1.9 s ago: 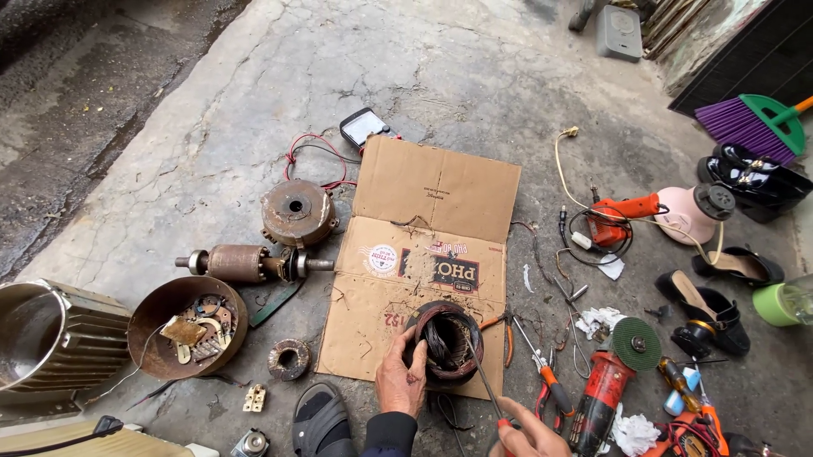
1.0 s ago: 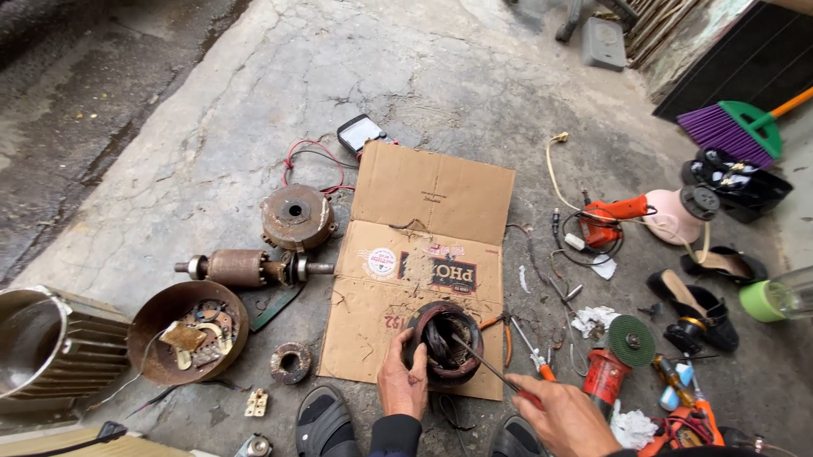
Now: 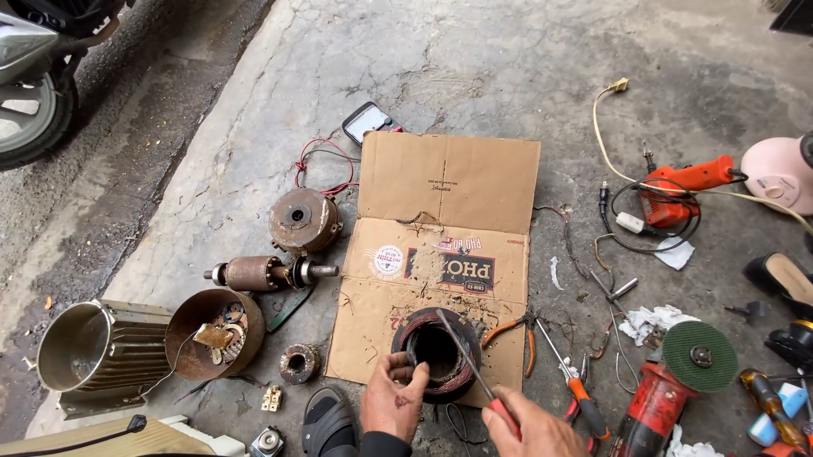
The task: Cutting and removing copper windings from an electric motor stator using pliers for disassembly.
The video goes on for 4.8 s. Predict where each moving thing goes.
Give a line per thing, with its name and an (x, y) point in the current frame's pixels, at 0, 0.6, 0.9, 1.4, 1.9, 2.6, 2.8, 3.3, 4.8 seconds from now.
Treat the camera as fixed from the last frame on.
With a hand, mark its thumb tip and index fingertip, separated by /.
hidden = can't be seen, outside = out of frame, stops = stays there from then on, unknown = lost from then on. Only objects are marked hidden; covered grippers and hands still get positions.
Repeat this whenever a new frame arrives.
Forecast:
motor stator with copper windings: (436, 354) (407, 341) (403, 338) (387, 328) (401, 327) (408, 326) (409, 321) (402, 316) (417, 313)
red-handled screwdriver: (481, 380) (462, 358) (488, 336) hidden hidden hidden hidden (468, 308) (468, 308)
left hand: (421, 370)/(408, 365) (362, 339)/(357, 338) (355, 332)/(356, 334) (355, 343)/(360, 345) (403, 360)/(404, 368) (369, 340)/(375, 330) (377, 350)/(380, 339) (355, 306)/(362, 298) (386, 321)/(390, 304)
right hand: (493, 418)/(497, 394) (469, 387)/(473, 376) (483, 355)/(487, 351) (382, 332)/(419, 295) (393, 305)/(413, 284) (389, 343)/(393, 344) (402, 352)/(402, 358) (399, 333)/(408, 333) (414, 330)/(418, 333)

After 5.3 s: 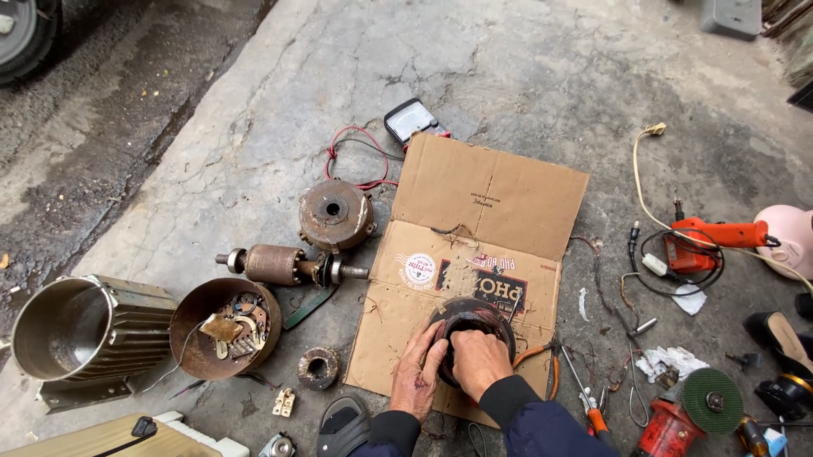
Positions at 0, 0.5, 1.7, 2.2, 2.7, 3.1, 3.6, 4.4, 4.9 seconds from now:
motor stator with copper windings: (471, 338) (472, 343) (480, 340) (475, 348) (467, 361) (461, 360) (462, 355) (467, 333) (479, 298)
red-handled screwdriver: (512, 334) (512, 334) (512, 334) (512, 334) (512, 334) (512, 334) (512, 334) (483, 354) (557, 347)
left hand: (444, 346)/(444, 325) (440, 355)/(440, 333) (445, 353)/(441, 329) (436, 372)/(431, 347) (428, 383)/(423, 356) (424, 376)/(418, 353) (429, 363)/(423, 341) (466, 374)/(463, 335) (486, 298)/(465, 287)
right hand: (466, 355)/(464, 356) (469, 398)/(459, 386) (533, 353)/(517, 347) (533, 357)/(524, 354) (499, 362)/(510, 353) (500, 399)/(508, 378) (501, 398)/(510, 368) (464, 385)/(493, 385) (538, 374)/(562, 374)

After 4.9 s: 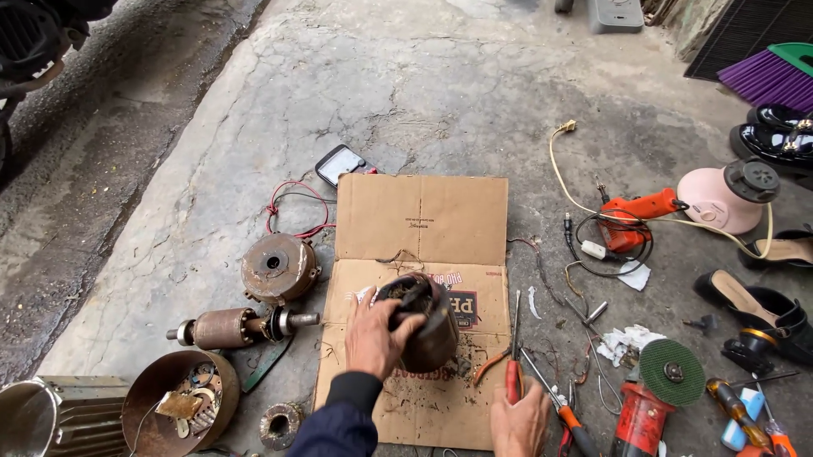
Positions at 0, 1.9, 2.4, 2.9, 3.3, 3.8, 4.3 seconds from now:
motor stator with copper windings: (418, 322) (416, 454) outside hidden hidden hidden hidden
red-handled screwdriver: (514, 355) (537, 372) (537, 372) (537, 372) (585, 377) (583, 372) (583, 369)
flattened cardboard sheet: (417, 302) (417, 302) (417, 302) (417, 302) (417, 302) (424, 306) (429, 287)
orange-handled pliers: (498, 361) (498, 361) (498, 361) (496, 375) (536, 387) (538, 388) (531, 376)
orange and black screwdriver: (560, 405) (560, 405) (560, 405) (560, 405) (593, 387) (606, 387) (606, 387)
left hand: (422, 321)/(404, 314) (375, 446)/outside unknown
right hand: (499, 387)/(524, 382) (452, 429)/(452, 441) (462, 446)/outside (497, 381)/(502, 373) (542, 401)/(555, 385) (519, 393)/(526, 387) (495, 382)/(506, 379)

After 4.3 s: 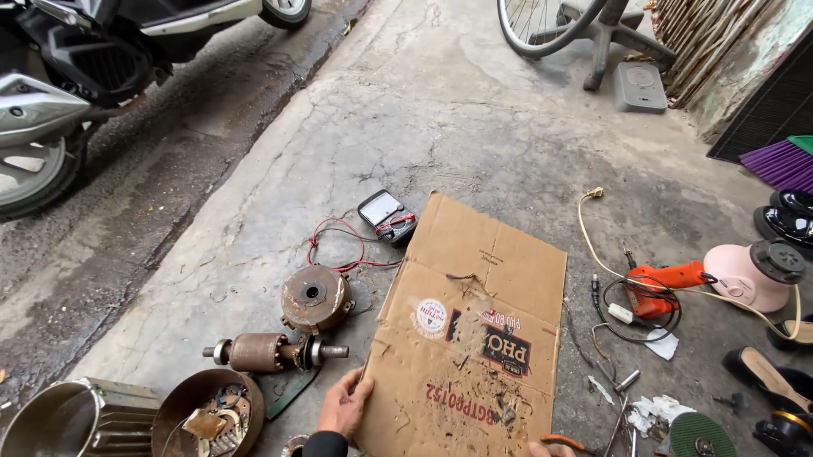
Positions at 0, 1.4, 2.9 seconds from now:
flattened cardboard sheet: (473, 333) (508, 277) (476, 276)
orange-handled pliers: (563, 443) (604, 448) (604, 448)
left hand: (371, 381)/(367, 371) (440, 277)/(450, 255) (406, 298)/(414, 265)
right hand: (524, 447)/(534, 445) (557, 408)/(557, 411) (540, 424)/(547, 421)

